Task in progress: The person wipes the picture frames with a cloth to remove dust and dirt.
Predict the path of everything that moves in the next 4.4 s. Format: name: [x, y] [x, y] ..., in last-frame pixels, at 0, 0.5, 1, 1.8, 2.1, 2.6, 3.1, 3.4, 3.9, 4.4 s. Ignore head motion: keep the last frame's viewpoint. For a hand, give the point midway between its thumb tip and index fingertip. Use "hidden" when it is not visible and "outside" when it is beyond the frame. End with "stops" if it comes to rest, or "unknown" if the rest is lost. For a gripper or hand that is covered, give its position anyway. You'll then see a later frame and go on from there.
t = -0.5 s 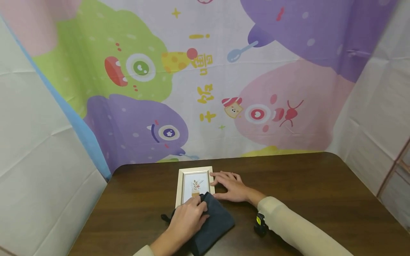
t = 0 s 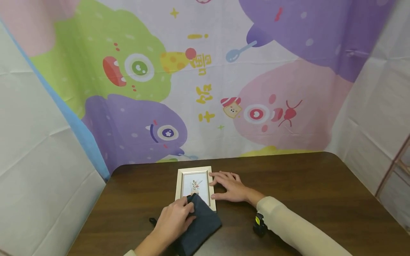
dark gray cloth: [196, 225] [182, 226] [187, 226] [203, 224] [205, 224] [203, 224] [187, 225] [178, 225] stops
left hand: [192, 211] [180, 213] [185, 212] [200, 210] [204, 210] [200, 211] [185, 211] [177, 212] [174, 208] [172, 208]

